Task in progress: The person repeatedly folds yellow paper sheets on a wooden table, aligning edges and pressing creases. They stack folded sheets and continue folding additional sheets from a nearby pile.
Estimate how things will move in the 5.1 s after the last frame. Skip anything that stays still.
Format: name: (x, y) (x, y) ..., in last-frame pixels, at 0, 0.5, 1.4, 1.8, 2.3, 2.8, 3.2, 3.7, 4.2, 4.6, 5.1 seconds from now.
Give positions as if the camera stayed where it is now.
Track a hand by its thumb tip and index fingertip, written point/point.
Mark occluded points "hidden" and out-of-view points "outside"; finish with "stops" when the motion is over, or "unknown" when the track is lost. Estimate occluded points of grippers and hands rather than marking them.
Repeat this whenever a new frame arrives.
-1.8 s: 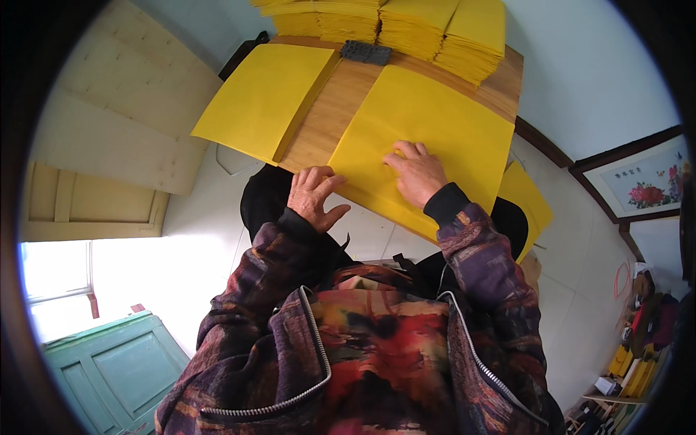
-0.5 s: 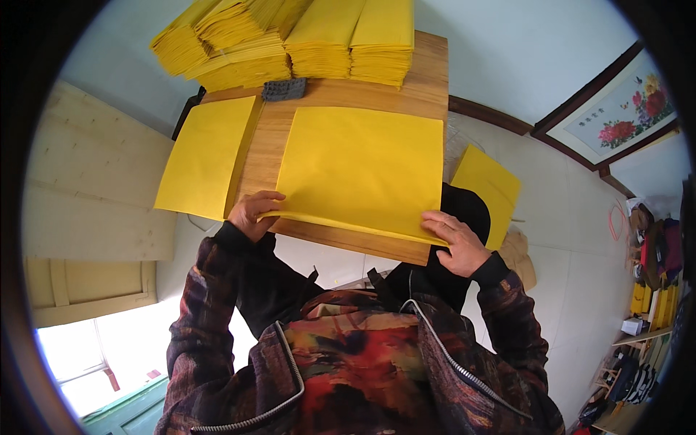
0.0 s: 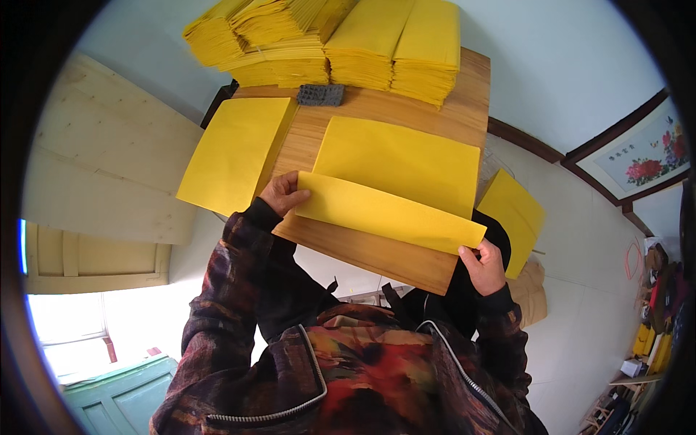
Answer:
left hand: (308, 193)/(313, 180) (307, 193)/(305, 163) (308, 188)/(307, 161) (307, 186)/(303, 158) (311, 186)/(302, 159) (309, 184)/(301, 158) (305, 186)/(300, 158) (313, 185)/(310, 179) stops
right hand: (461, 250)/(460, 239) (466, 229)/(468, 236) (470, 214)/(474, 222) (467, 218)/(470, 225) (470, 222)/(474, 229) (469, 220)/(473, 225) (465, 220)/(469, 226) (469, 222)/(473, 226) (468, 220)/(472, 223) (467, 220)/(472, 220) (469, 223)/(477, 214)

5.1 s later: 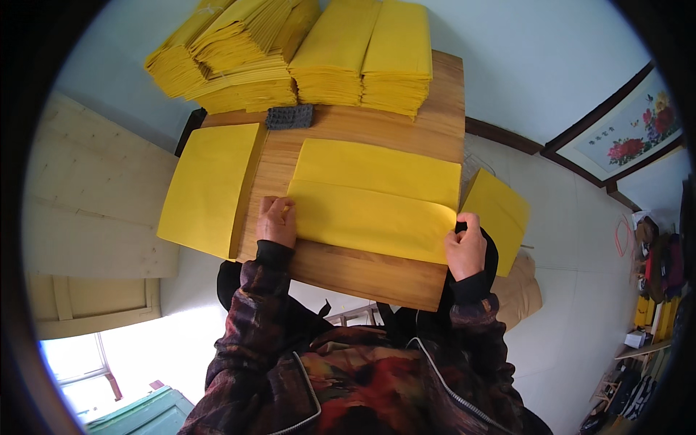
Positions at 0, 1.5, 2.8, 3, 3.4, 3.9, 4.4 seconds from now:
left hand: (291, 210)/(290, 204) (293, 207)/(292, 202) (346, 235)/(345, 204) (351, 239)/(346, 204) (356, 241)/(348, 203) (362, 243)/(354, 205) (322, 212)/(307, 180)
right hand: (453, 234)/(461, 224) (440, 232)/(457, 224) (321, 246)/(340, 205) (343, 251)/(370, 212) (405, 267)/(440, 232) (372, 233)/(391, 197) (415, 245)/(450, 213)

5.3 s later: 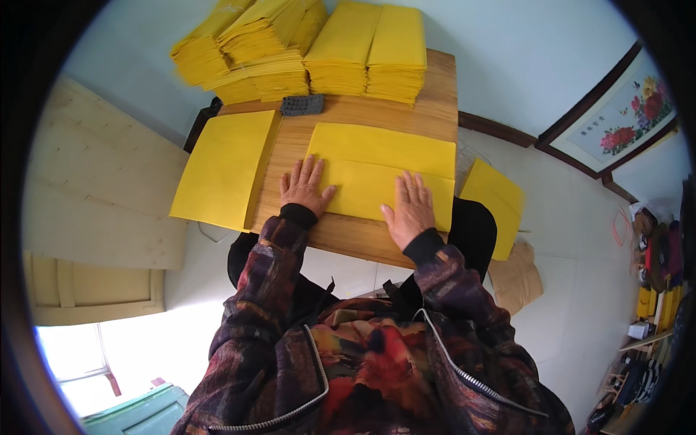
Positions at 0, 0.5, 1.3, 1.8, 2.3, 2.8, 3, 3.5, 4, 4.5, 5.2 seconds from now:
yellow paper sheet: (380, 174) (380, 174) (380, 191) (372, 198) (376, 186) (373, 197) (370, 206) (367, 201) (370, 206) (361, 217) (363, 218)
left hand: (333, 189)/(319, 162) (383, 201)/(378, 170) (322, 215)/(318, 193) (314, 231)/(315, 217) (369, 276)/(375, 263) (341, 232)/(333, 207) (339, 245)/(333, 221) (343, 188)/(344, 160) unknown
right hand: (386, 209)/(403, 180) (388, 204)/(402, 175) (402, 261)/(403, 242) (348, 271)/(341, 253) (433, 196)/(437, 191) (397, 202)/(398, 181) (384, 209)/(383, 182) (382, 190)/(387, 164) (428, 231)/(442, 196) (425, 263)/(433, 220) (430, 191)/(438, 170)

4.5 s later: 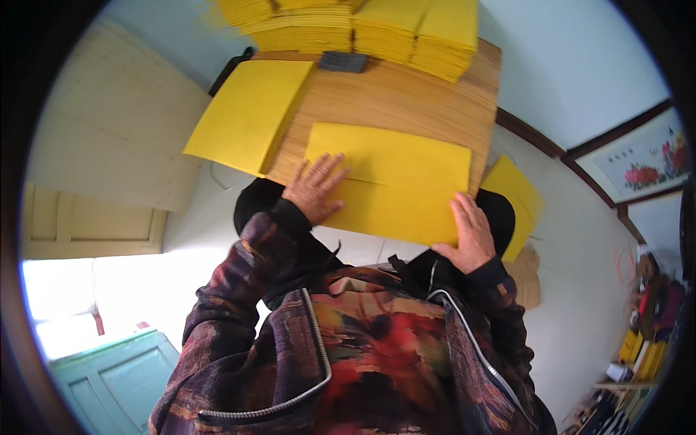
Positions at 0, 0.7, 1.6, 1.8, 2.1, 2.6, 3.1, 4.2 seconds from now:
left hand: (340, 206)/(347, 168) (364, 168)/(361, 136) (356, 160)/(343, 129) (353, 160)/(340, 130) (350, 163)/(339, 131) (346, 162)/(334, 132) (346, 157)/(335, 123) (304, 207)/(312, 195)
right hand: (440, 243)/(456, 200) (456, 172)/(468, 153) (416, 175)/(432, 144) (429, 176)/(452, 147) (371, 164)/(393, 133) (427, 178)/(457, 151) (461, 215)/(476, 193) (441, 253)/(452, 207)

